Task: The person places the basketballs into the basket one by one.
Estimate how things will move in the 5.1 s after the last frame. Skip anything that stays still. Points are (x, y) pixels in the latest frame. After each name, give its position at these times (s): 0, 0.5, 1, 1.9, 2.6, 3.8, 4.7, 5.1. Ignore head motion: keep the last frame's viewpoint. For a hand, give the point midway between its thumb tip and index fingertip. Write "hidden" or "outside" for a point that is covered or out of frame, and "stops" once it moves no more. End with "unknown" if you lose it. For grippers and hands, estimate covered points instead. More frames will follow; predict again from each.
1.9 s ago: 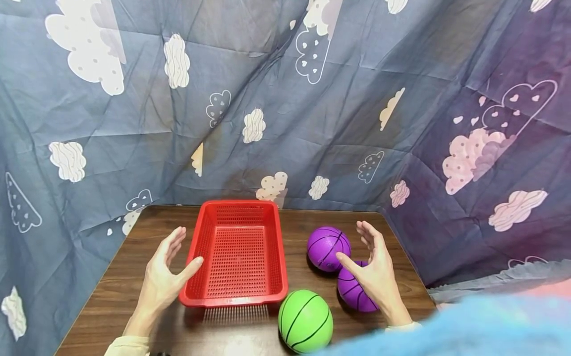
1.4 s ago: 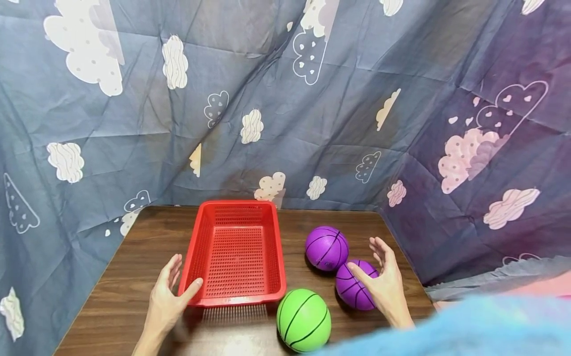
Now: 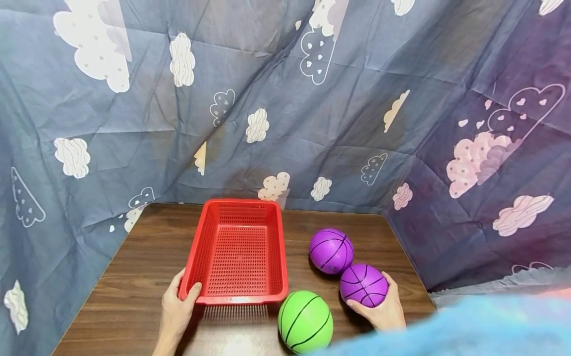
purple basketball: (363, 287) (365, 288) (372, 282) (368, 264) (341, 239) (302, 220) (274, 210) (261, 206)
right hand: (376, 286) (377, 287) (384, 281) (381, 263) (355, 238) (314, 219) (286, 207) (273, 203)

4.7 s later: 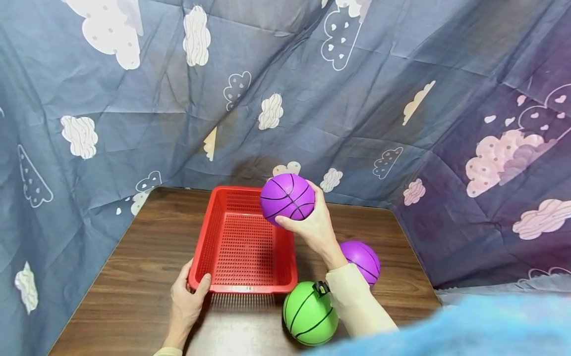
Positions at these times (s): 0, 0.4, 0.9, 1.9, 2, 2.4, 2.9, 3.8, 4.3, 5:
purple basketball: (287, 201) (274, 197) (258, 198) (242, 222) (242, 221) (236, 231) stops
right hand: (300, 199) (287, 194) (272, 195) (252, 219) (252, 218) (256, 219) (257, 219) (292, 188) (343, 178) (408, 192)

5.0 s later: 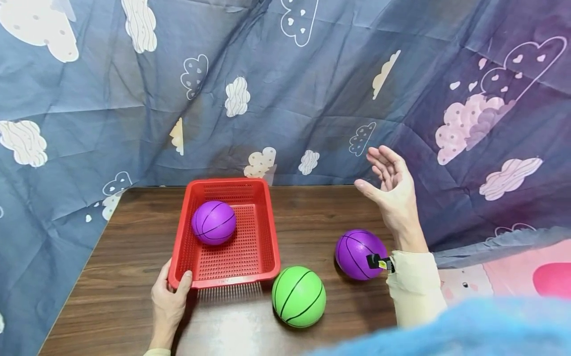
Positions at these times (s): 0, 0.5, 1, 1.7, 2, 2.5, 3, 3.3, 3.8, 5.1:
purple basketball: (361, 255) (361, 255) (361, 255) (356, 256) (356, 257) (358, 258) (360, 246) (354, 233) (332, 195) (265, 168)
right hand: (378, 167) (392, 199) (391, 235) (372, 252) (369, 256) (372, 257) (376, 245) (371, 232) (349, 197) (282, 167)

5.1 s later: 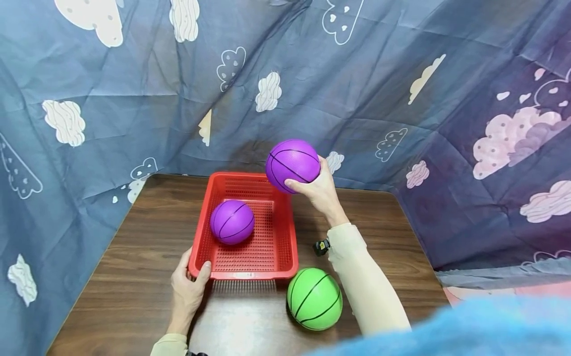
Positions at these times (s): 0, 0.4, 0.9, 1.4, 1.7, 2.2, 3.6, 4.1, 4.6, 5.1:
purple basketball: (293, 166) (279, 174) (270, 185) (263, 197) stops
right hand: (309, 167) (293, 172) (284, 184) (283, 189) (287, 186) (299, 177) (371, 205) (357, 237) (340, 266) (325, 287)

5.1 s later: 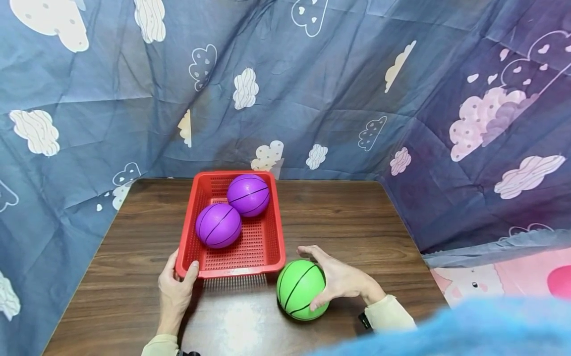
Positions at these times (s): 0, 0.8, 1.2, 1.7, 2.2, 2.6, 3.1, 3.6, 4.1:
green basketball: (303, 290) (307, 289) (310, 278) (320, 256) (309, 214) (289, 190) (269, 195) (261, 207) (257, 217)
right hand: (313, 277) (317, 283) (321, 272) (332, 251) (326, 211) (305, 189) (283, 191) (274, 203) (270, 212)

